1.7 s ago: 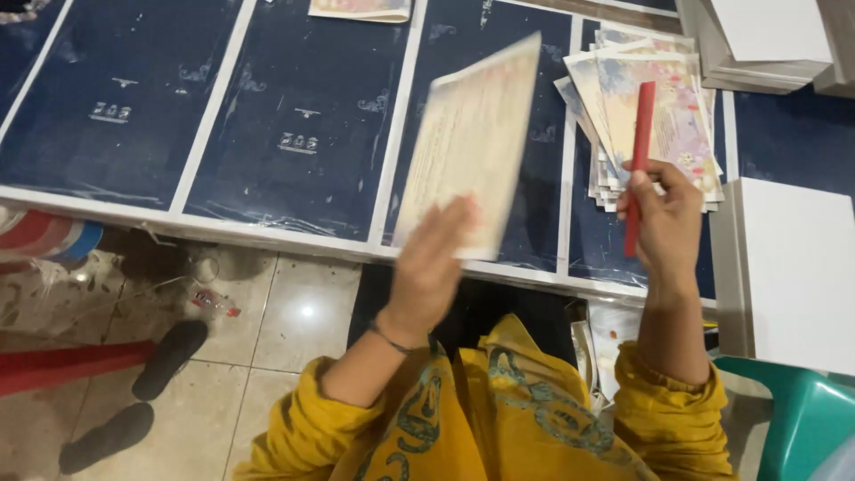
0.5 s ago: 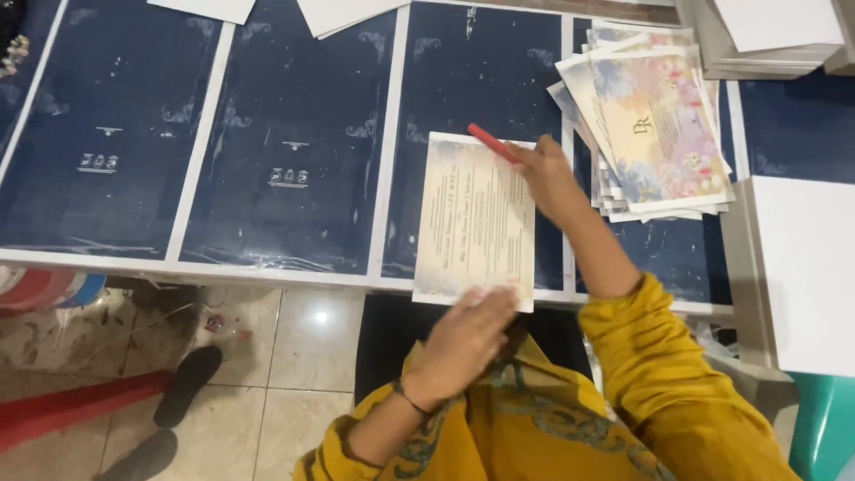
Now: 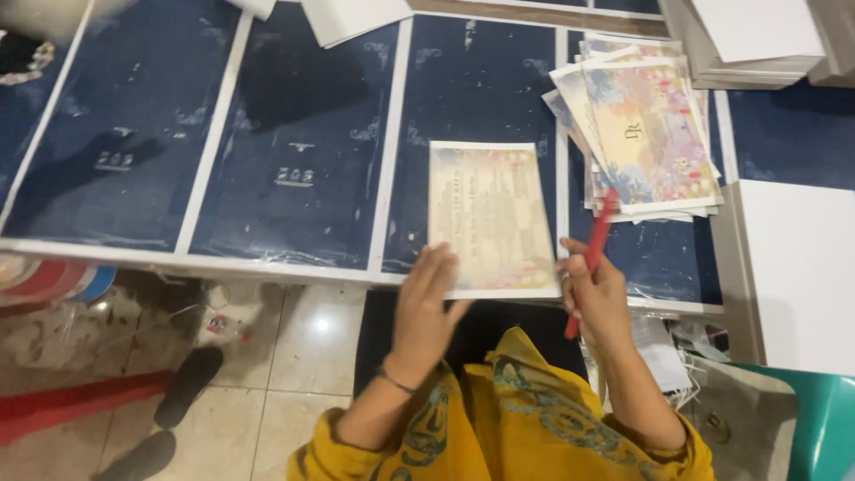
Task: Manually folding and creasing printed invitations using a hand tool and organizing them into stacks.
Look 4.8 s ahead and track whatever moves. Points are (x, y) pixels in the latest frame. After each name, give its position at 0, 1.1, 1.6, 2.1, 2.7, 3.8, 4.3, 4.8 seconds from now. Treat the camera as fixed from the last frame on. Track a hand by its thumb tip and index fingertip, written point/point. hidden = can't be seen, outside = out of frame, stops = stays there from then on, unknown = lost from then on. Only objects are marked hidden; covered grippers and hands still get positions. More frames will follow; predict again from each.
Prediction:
red creasing stick: (590, 263) (702, 269) (572, 248) (609, 262) (612, 262) (576, 290) (566, 236) outside
floral folded invitation: (492, 219) (657, 149) stops
floral folded invitation: hidden (285, 62) (484, 156) (506, 221) (514, 238) (505, 242) (450, 226) (433, 227)
left hand: (478, 303)/(461, 263) (337, 87)/(322, 83) (400, 187)/(402, 179) (453, 226)/(449, 213) (490, 265)/(498, 245) (520, 303)/(516, 298) (329, 255)/(322, 253) (316, 254)/(319, 258)
right hand: (571, 259)/(563, 254) (672, 272)/(670, 264) (557, 257)/(549, 246) (568, 267)/(591, 226) (564, 262)/(571, 262) (541, 301)/(549, 286) (564, 266)/(577, 240) (820, 273)/outside

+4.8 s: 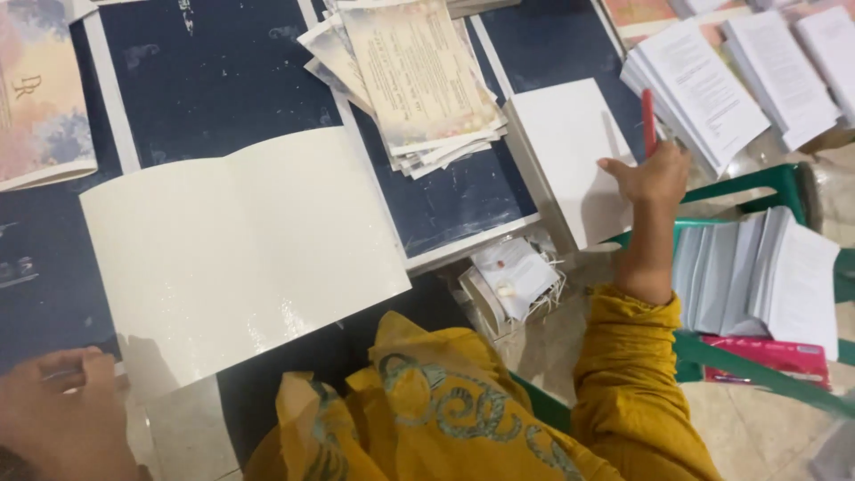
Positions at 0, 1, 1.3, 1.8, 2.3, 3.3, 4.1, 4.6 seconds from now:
red creasing stick: (651, 144) (418, 194) (410, 200) (394, 190) (387, 198) (393, 246) (249, 160) (316, 153)
floral folded invitation: (247, 257) (246, 250) (253, 246) (250, 249) (262, 249) (323, 226) (311, 223) (315, 224)
white insert card: (581, 160) (295, 229) (296, 229) (306, 229) (317, 228) hidden hidden hidden
left hand: (93, 358)/(100, 361) (287, 312)/(279, 293) (292, 313)/(283, 291) (284, 323)/(280, 294) (263, 392)/(251, 356) (363, 290)/(343, 243) (368, 314)/(379, 275) (371, 325)/(379, 282)
right hand: (598, 159)/(649, 159) (380, 221)/(391, 205) (376, 224)/(388, 203) (380, 230)/(398, 215) (381, 234)/(398, 223) (392, 280)/(384, 237) (254, 166)/(233, 169) (301, 159)/(284, 181)

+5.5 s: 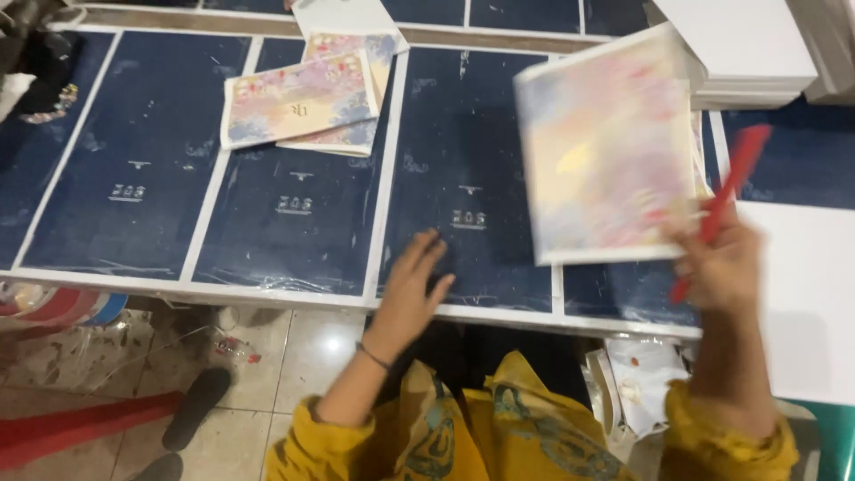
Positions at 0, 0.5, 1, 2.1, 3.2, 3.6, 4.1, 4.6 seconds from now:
red creasing stick: (717, 214) (608, 270) (611, 274) (578, 260) (559, 285) (625, 304) (579, 315) (581, 318)
floral folded invitation: (608, 147) (637, 148) stops
floral folded invitation: (341, 94) (329, 80) (328, 100) (460, 232) (465, 271) (528, 271) (490, 291) (497, 279)
left hand: (456, 279)/(446, 242) (405, 135)/(379, 111) (382, 108)/(363, 99) (472, 279)/(472, 260) (488, 334)/(496, 325) (527, 357)/(522, 327) (547, 347)/(523, 321) (539, 332)/(524, 313)
right hand: (670, 222)/(684, 213) (598, 270)/(616, 256) (600, 272)/(612, 256) (547, 265)/(563, 241) (532, 304)/(548, 262) (570, 292)/(587, 305) (550, 309)/(547, 305) (543, 310)/(545, 302)

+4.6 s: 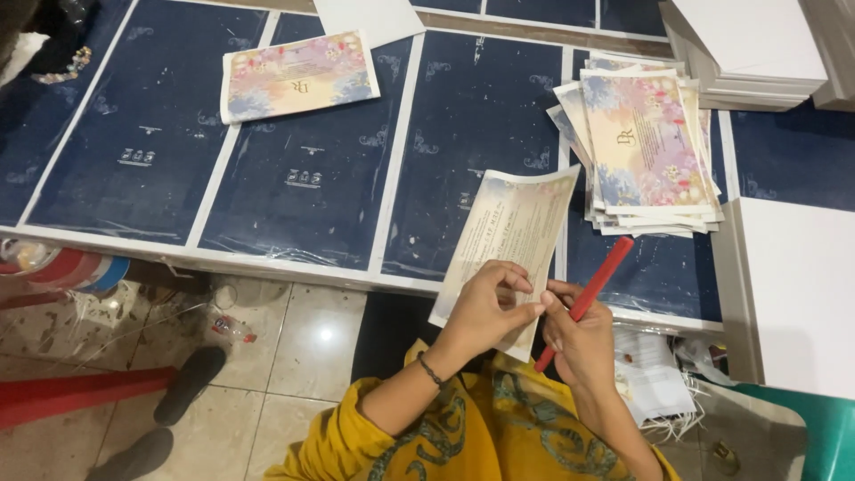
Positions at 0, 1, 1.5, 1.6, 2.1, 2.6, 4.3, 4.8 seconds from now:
red creasing stick: (583, 303) (579, 301) (578, 301) (576, 303) (572, 323) (570, 329) hidden hidden
floral folded invitation: (505, 254) (504, 248) (504, 247) (498, 237) (507, 235) (508, 230) (456, 219) (455, 222)
white insert card: (804, 297) (804, 297) (804, 297) (804, 297) (804, 297) (804, 297) (804, 297) (776, 274)
left hand: (541, 312)/(528, 294) (548, 302)/(526, 283) (547, 296)/(528, 279) (542, 285)/(523, 268) (543, 312)/(539, 290) (538, 310)/(527, 300) (322, 274)/(324, 268) (333, 259)/(331, 251)
right hand: (546, 294)/(547, 287) (559, 287)/(549, 296) (554, 283)/(544, 293) (545, 291)/(537, 293) (528, 319)/(539, 308) (525, 322)/(533, 312) (770, 271)/(819, 296) unknown

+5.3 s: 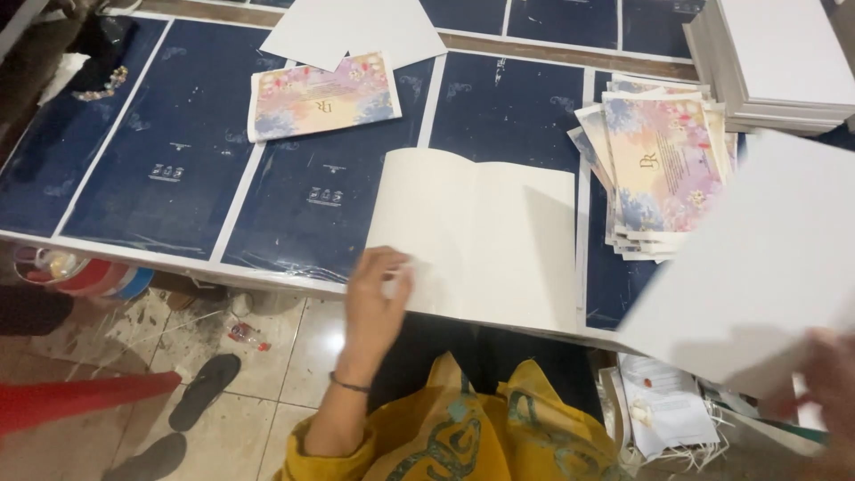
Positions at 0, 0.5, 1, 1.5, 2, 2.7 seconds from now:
red creasing stick: (799, 385) (642, 305) (648, 277) (608, 263) (599, 268) (585, 256)
floral folded invitation: (474, 240) (458, 233) (454, 221) (459, 227) stops
white insert card: (761, 274) (570, 248) (550, 231) (521, 236) (514, 241) (530, 239)
left hand: (409, 272)/(411, 263) (486, 284)/(487, 264) (481, 263)/(482, 245) (461, 292)/(467, 253) (458, 297)/(463, 259) (456, 296)/(465, 263)
right hand: (815, 326)/(837, 348) (606, 310)/(631, 315) (605, 282)/(626, 255) (577, 274)/(593, 246) (571, 279)/(587, 253) (561, 284)/(580, 276)

